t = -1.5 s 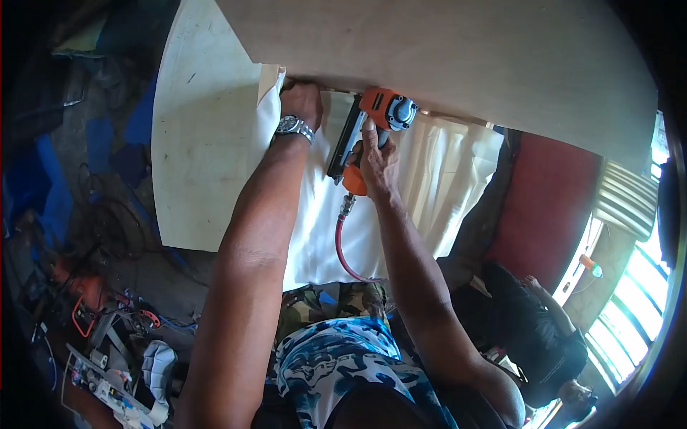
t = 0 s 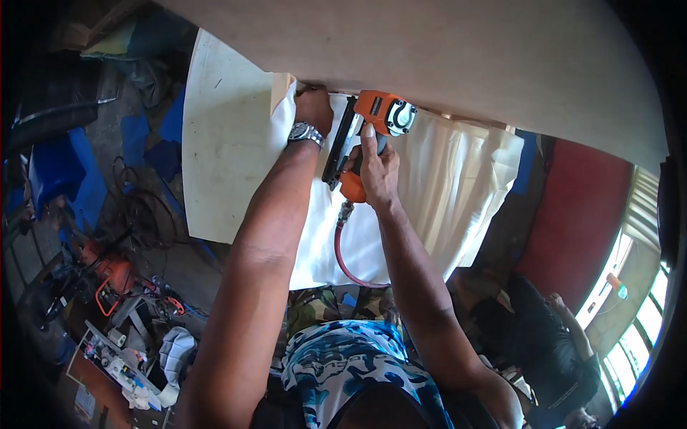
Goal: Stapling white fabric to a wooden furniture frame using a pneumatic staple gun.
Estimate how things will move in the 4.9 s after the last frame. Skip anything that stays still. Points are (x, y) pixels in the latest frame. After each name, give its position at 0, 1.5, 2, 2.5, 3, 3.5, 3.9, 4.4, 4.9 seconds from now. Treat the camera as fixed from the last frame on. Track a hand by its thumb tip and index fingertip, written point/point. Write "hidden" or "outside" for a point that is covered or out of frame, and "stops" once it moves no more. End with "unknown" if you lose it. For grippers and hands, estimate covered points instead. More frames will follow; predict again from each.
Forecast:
orange pneumatic staple gun: (366, 139) (359, 144) (348, 137) (346, 131) (353, 147) (347, 136) (354, 137) (340, 130) (344, 133)
white fabric sheet: (397, 198) (399, 193) (397, 192) stops
left hand: (324, 98)/(322, 96) (309, 105)/(302, 99) (301, 102)/(299, 96) (296, 92)/(295, 86) (298, 87)/(294, 82) (290, 89)/(287, 82) (288, 81)/(282, 78) stops
right hand: (367, 127)/(358, 145) (374, 134)/(350, 145) (356, 125)/(338, 138) (355, 119)/(338, 133) (364, 132)/(345, 145) (373, 123)/(340, 132) (363, 129)/(345, 139) (349, 123)/(333, 133) (350, 125)/(336, 137)

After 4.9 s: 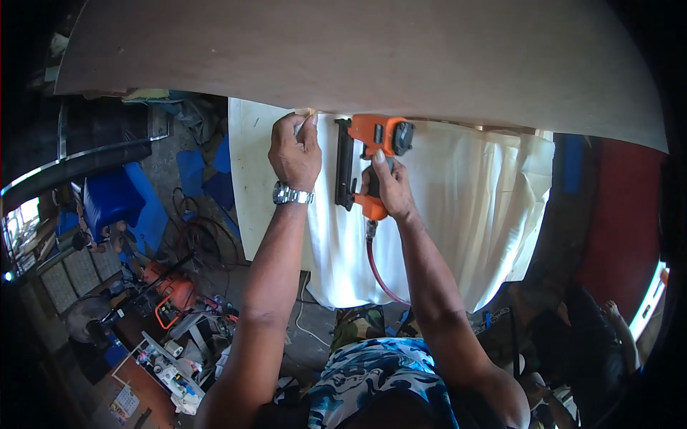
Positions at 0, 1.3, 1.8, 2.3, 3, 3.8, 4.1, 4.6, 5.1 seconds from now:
orange pneumatic staple gun: (371, 161) (367, 155) (398, 171) (405, 179) (426, 198) (426, 201) (427, 203) (426, 203) (419, 201)
white fabric sheet: (425, 211) (423, 207) (411, 213) (415, 209) (422, 211) stops
left hand: (310, 120)/(299, 119) (294, 106)/(284, 108) (294, 104)/(287, 104) (302, 122)/(293, 125) (276, 102)/(260, 98) (285, 106)/(281, 107) (290, 111)/(294, 102) (294, 108)/(286, 98) (284, 106)/(279, 105)
right hand: (374, 153)/(366, 165) (375, 146)/(360, 160) (396, 181)/(392, 191) (404, 189)/(401, 199) (422, 208)/(418, 212) (426, 209)/(419, 214) (425, 212)/(419, 215) (423, 213)/(419, 215) (421, 207)/(413, 215)

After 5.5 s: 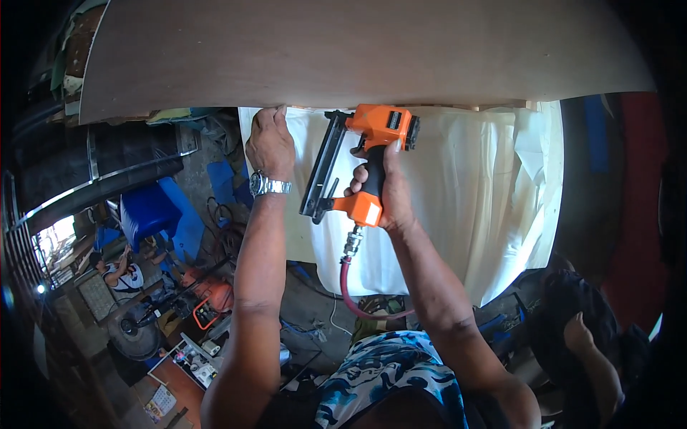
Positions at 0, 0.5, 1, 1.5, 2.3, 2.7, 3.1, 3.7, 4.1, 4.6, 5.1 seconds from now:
orange pneumatic staple gun: (361, 159) (341, 155) (345, 151) (346, 149) (347, 142) (424, 306) (521, 324) (543, 182) (546, 188) (549, 197) (549, 197)
white fabric sheet: (413, 201) (411, 200) (421, 199) (405, 205) (397, 207) (410, 208) (414, 206) (414, 206) (416, 205) (420, 202) (422, 202)
left hand: (281, 110)/(274, 111) (283, 112)/(277, 115) (289, 110)/(286, 115) (295, 108)/(298, 112) (300, 106)/(305, 111) (289, 113)/(288, 113) (359, 198)/(353, 183) (485, 286)/(487, 260) (489, 323)/(493, 306) (489, 326)/(490, 316) (491, 320)/(488, 313)
right hand: (397, 142)/(357, 155) (366, 134)/(337, 149) (365, 132)/(341, 148) (323, 171)/(350, 171) (323, 167)/(360, 164) (403, 332)/(426, 314) (512, 342)/(514, 332) (532, 200)/(550, 176) (510, 139)/(544, 119) (571, 112)/(576, 120) (534, 117)/(540, 121)

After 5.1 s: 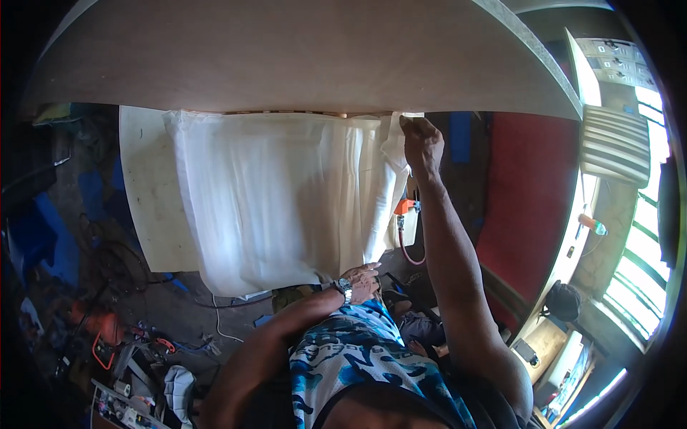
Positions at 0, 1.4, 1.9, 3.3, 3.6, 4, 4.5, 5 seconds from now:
orange pneumatic staple gun: (407, 195) (407, 195) (414, 181) (468, 163) (485, 177) (443, 174) (450, 186) (423, 150)
white fabric sheet: (292, 198) (279, 201) (284, 195) (278, 192) (279, 197) (286, 197) (280, 194) (286, 194)
left hand: (375, 295)/(371, 289) (374, 124)/(361, 121) (379, 125)/(369, 118) (390, 131)/(375, 122) (375, 156)/(362, 138) (379, 176)/(368, 154) (377, 205)/(364, 177) (251, 310)/(237, 306)
right hand: (401, 122)/(405, 124) (407, 164)/(410, 162) (390, 190)/(397, 183) (451, 149)/(425, 153) (443, 182)/(428, 183) (413, 187)/(414, 181) (425, 193)/(421, 191) (390, 153)/(406, 131)

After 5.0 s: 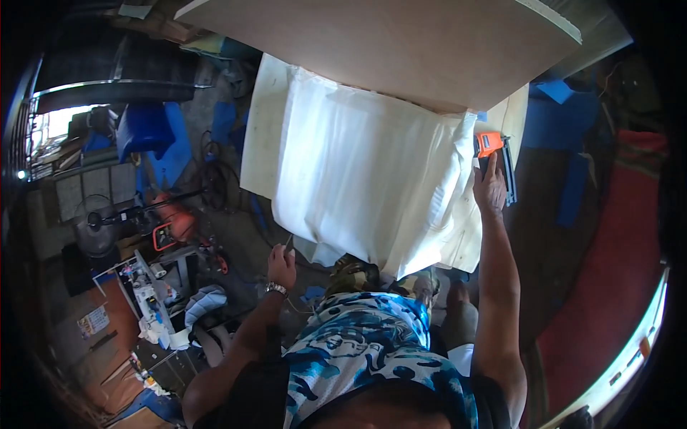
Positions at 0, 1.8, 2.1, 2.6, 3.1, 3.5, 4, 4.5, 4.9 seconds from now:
orange pneumatic staple gun: (495, 163) (499, 196) stops
white fabric sheet: (370, 172) (339, 218) (318, 244) (327, 208) (292, 218) (300, 200) (293, 184) (308, 207) (352, 221)
left hand: (296, 253)/(287, 246) (243, 219)/(236, 213) (205, 195)/(201, 185) (184, 108)/(200, 114) (212, 211)/(186, 184) (197, 189)/(189, 174) (191, 200)/(185, 199) (159, 162)/(164, 127) (195, 183)/(201, 161)
right hand: (477, 170)/(497, 152) (416, 295)/(430, 290) (416, 291)/(454, 285) (499, 177)/(532, 166) (395, 267)/(408, 246) (417, 247)/(407, 219) (410, 271)/(410, 267) (506, 276)/(566, 229) (425, 312)/(445, 254)

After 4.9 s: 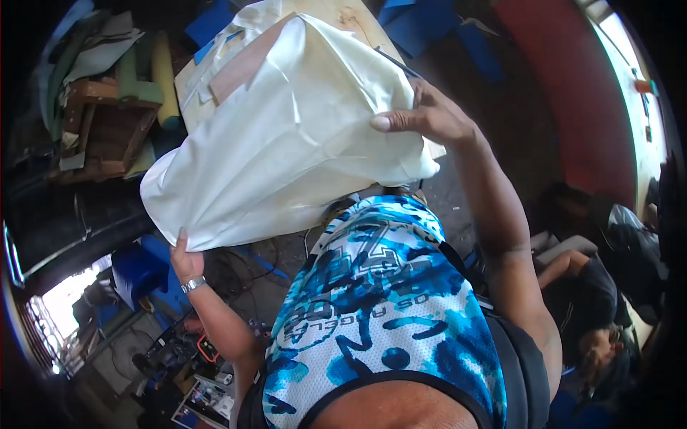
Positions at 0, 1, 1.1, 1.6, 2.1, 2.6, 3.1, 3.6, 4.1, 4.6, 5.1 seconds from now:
white fabric sheet: (295, 145) (292, 166) (296, 162) (305, 144) (288, 131) (326, 216) (321, 185) (206, 151) (206, 157) (196, 162) (180, 160)
left hand: (185, 232)/(183, 217) (211, 199)/(205, 198) (214, 201)/(209, 201) (235, 209)/(228, 205) (229, 207)/(219, 208) (238, 235)/(229, 235) (231, 236)/(221, 231) (162, 223)/(142, 209) (142, 171)/(150, 161) (164, 219)/(156, 208) (164, 212)/(150, 201)
right hand: (373, 128)/(360, 99) (356, 99)/(362, 87) (360, 97)/(359, 82) (375, 165)/(374, 142) (397, 103)/(397, 105) (352, 94)/(353, 93) (417, 126)/(419, 113) (292, 120)/(276, 103) (205, 189)/(183, 175) (209, 211)/(188, 194) (179, 213)/(163, 178)

